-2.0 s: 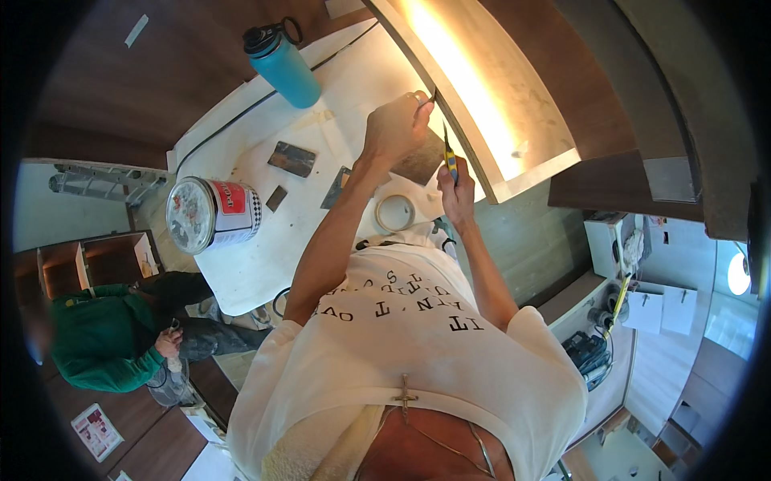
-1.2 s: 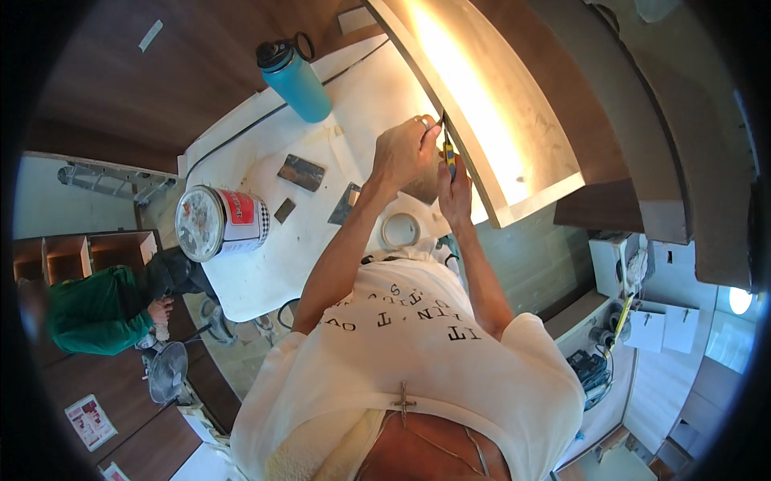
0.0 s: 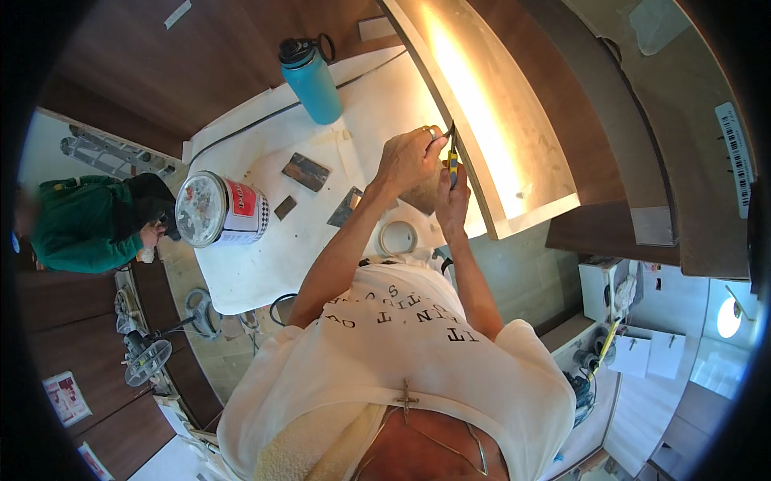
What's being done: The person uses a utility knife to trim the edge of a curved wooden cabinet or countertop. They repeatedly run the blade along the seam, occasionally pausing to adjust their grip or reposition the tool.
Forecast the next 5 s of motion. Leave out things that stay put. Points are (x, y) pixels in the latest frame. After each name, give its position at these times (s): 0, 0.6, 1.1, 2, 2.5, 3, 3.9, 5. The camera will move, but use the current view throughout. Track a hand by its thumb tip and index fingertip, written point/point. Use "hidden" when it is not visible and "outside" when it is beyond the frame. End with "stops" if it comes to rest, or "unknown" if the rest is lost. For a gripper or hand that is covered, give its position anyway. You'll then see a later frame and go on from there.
yellow and black utility knife: (453, 161) (451, 197) (456, 161) (454, 194) (451, 163) (465, 206) (454, 158) (292, 173)
left hand: (437, 148)/(441, 139) (444, 137)/(437, 143) (436, 142)/(444, 132) (438, 137)/(432, 142) (436, 137)/(429, 143) (437, 138)/(431, 143) (438, 139)/(430, 144) (235, 417)/(222, 420)
right hand: (443, 170)/(445, 165) (445, 203)/(449, 198) (447, 169)/(449, 164) (447, 203)/(451, 196) (444, 169)/(445, 168) (457, 214)/(459, 215) (445, 166)/(447, 164) (289, 194)/(281, 186)

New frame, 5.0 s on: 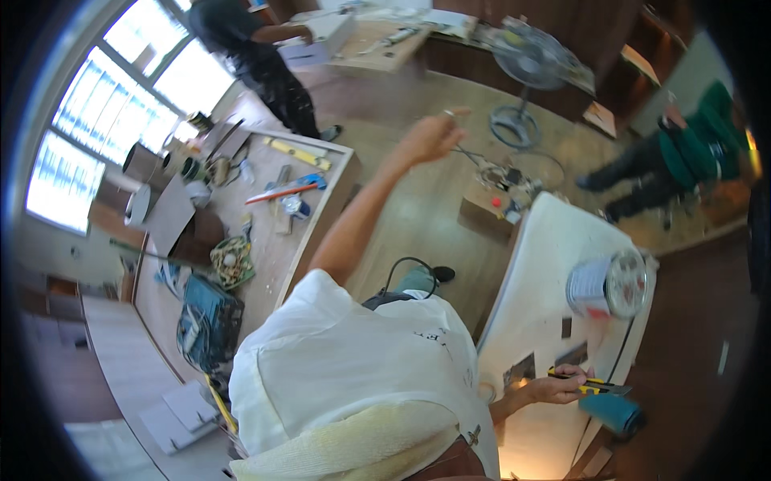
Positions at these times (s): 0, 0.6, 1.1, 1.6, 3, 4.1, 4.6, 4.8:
yellow and black utility knife: (593, 385) (596, 303) (584, 298) (574, 286) (537, 263) (548, 252) (512, 240) (522, 256)
left hand: (468, 138)/(472, 118) (207, 108)/(212, 113) (324, 135)/(317, 118) (210, 136)/(202, 140) (430, 148)/(423, 122) (171, 157)/(156, 157) (297, 155)/(292, 133) (451, 157)/(456, 140)
right hand: (586, 375)/(592, 365) (588, 302)/(594, 289) (571, 299)/(576, 286) (562, 286)/(564, 274) (524, 267)/(527, 258) (537, 256)/(539, 246) (499, 247)/(500, 236) (512, 261)/(512, 250)

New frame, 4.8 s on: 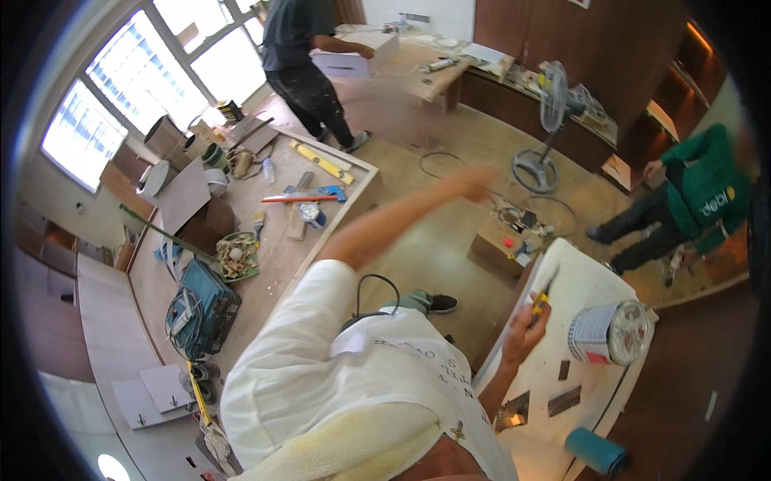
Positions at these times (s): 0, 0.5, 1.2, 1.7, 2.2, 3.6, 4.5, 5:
yellow and black utility knife: (540, 302) (560, 306) (583, 282) (627, 309) (595, 343) (464, 479) outside (461, 480)
left hand: (487, 198)/(494, 182) (216, 121)/(213, 118) (383, 246)/(386, 238) (558, 307)/(566, 304) (540, 367)/(536, 368) outside stops
right hand: (530, 305)/(531, 295) (549, 309)/(549, 302) (574, 288)/(569, 272) (626, 309)/(620, 292) (588, 334)/(589, 327) (467, 472)/(468, 473) outside (465, 476)/(462, 474)

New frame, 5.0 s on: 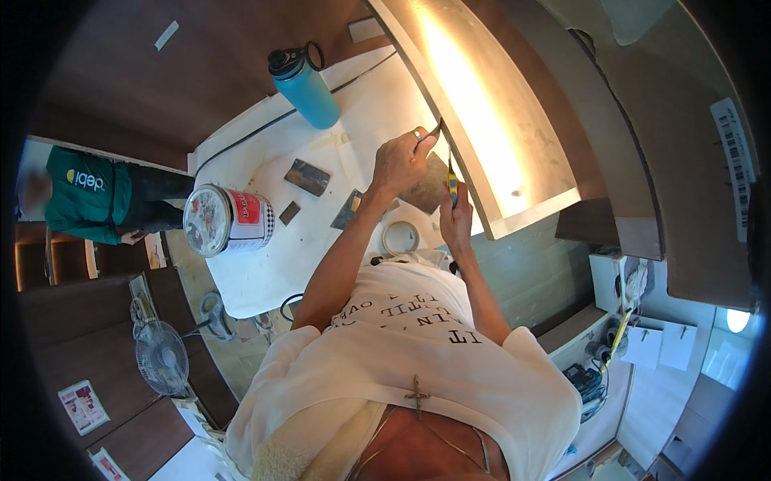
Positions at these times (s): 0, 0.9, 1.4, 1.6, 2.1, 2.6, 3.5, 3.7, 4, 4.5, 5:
yellow and black utility knife: (453, 184) (454, 192) (449, 156) (447, 156) (447, 168) (450, 152) (448, 149) (446, 146) (447, 162) (450, 176) (322, 169)
left hand: (431, 141)/(426, 148) (431, 139)/(425, 147) (430, 138)/(423, 147) (429, 139)/(423, 146) (428, 138)/(422, 144) (429, 141)/(424, 146) (426, 138)/(420, 142) (424, 139)/(419, 143) (424, 137)/(420, 141) (429, 137)/(436, 132) (381, 162)/(373, 155)
right hand: (445, 191)/(447, 188) (447, 192)/(450, 189) (441, 163)/(443, 158) (440, 166)/(443, 164) (441, 175)/(444, 172) (441, 162)/(442, 163) (441, 157)/(442, 153) (438, 158)/(439, 156) (442, 172)/(445, 173) (440, 188)/(437, 178) (314, 187)/(312, 170)

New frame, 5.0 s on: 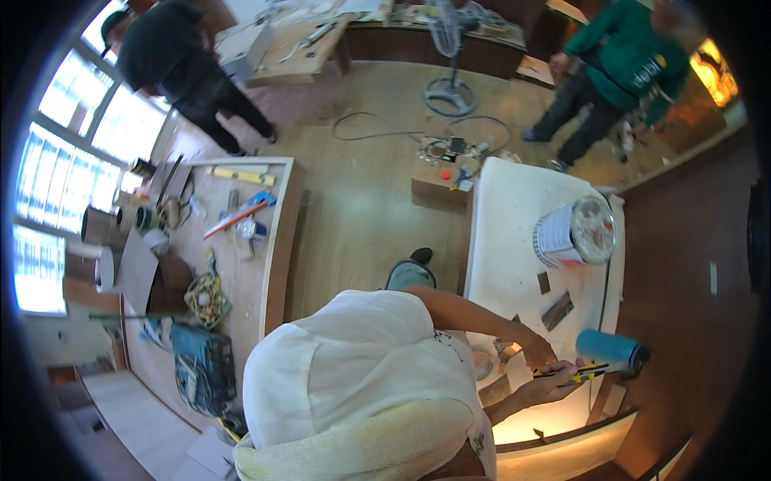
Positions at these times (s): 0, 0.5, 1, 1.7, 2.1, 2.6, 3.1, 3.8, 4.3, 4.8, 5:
yellow and black utility knife: (581, 374) (585, 320) (590, 289) (586, 315) (524, 402) (497, 416) (503, 420) (517, 422) (504, 416) (520, 423) (521, 424)
left hand: (540, 376)/(545, 369) (525, 348)/(518, 346) (514, 338)/(511, 338) (498, 362)/(496, 363) (555, 367)/(557, 368) (543, 431)/(548, 420) (538, 433)/(541, 427) (543, 429)/(539, 418) stops
right hand: (578, 368)/(581, 359) (575, 320)/(577, 307) (587, 286)/(588, 275) (572, 312)/(577, 305) (520, 396)/(523, 392) (498, 410)/(499, 408) (503, 414)/(505, 410) (517, 416)/(517, 414) (504, 411)/(501, 411) (519, 418)/(517, 415) (522, 418)/(519, 415)

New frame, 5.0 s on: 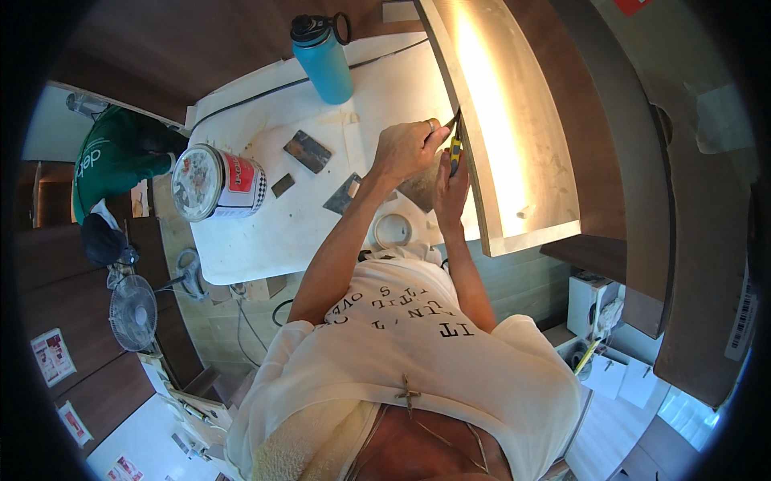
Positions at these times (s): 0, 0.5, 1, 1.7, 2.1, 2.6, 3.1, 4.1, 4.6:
yellow and black utility knife: (455, 150) (455, 181) (456, 145) (453, 186) (454, 143) (454, 147) (452, 155) (455, 139) (455, 144)
left hand: (443, 130)/(431, 141) (441, 130)/(430, 140) (440, 129)/(430, 140) (438, 129)/(426, 141) (436, 126)/(426, 138) (435, 124)/(423, 137) (432, 122)/(419, 134) stops
right hand: (446, 155)/(445, 155) (448, 183)/(448, 181) (443, 151)/(445, 149) (446, 177)/(448, 179) (444, 147)/(444, 149) (446, 156)/(447, 158) (445, 159)/(445, 159) (443, 143)/(443, 146) (446, 150)/(446, 154)

